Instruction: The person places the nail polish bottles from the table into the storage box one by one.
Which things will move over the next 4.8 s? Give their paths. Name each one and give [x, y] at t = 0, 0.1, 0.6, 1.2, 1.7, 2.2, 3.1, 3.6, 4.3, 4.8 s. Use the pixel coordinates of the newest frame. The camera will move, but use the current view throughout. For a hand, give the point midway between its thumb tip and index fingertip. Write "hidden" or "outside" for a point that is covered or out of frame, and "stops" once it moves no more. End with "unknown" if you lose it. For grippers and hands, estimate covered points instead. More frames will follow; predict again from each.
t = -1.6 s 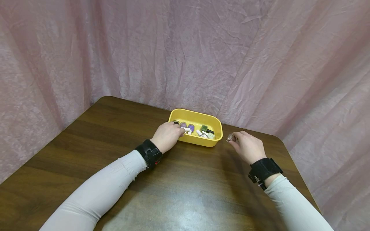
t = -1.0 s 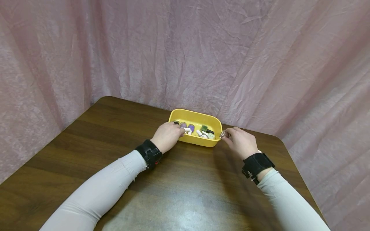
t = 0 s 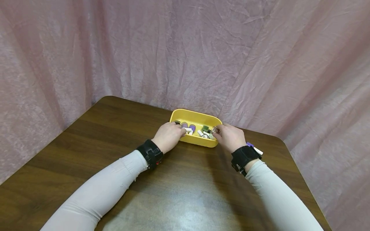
brown glitter nail polish bottle: [216, 131] [214, 130] [209, 129] [207, 130] [207, 131] [207, 132] stops
right hand: [213, 134] [212, 133] [208, 133] [206, 132] [206, 133] [206, 133] [210, 127] [217, 128] [229, 132] [236, 136]

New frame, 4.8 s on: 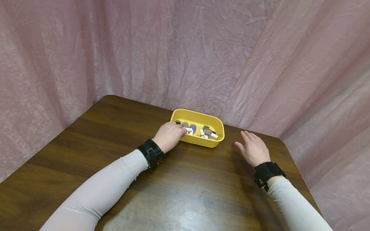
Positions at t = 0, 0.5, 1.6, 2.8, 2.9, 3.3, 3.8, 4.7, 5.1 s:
purple nail polish bottle with white cap: [253, 149] [253, 149] [249, 147] [247, 149] [247, 150] [246, 150] [245, 150] [237, 143] [233, 139]
right hand: [236, 137] [243, 141] [245, 147] [245, 151] [245, 151] [245, 152] [243, 152] [236, 144] [232, 140]

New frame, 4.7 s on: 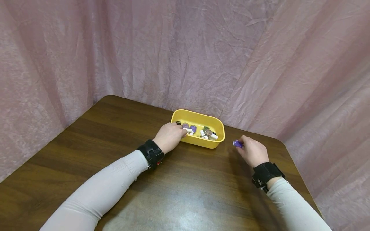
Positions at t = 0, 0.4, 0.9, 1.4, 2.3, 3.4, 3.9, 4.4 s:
purple nail polish bottle with white cap: [238, 144] [234, 140] [227, 134] [218, 130] [208, 125] stops
right hand: [236, 145] [232, 141] [225, 136] [216, 131] [206, 126] stops

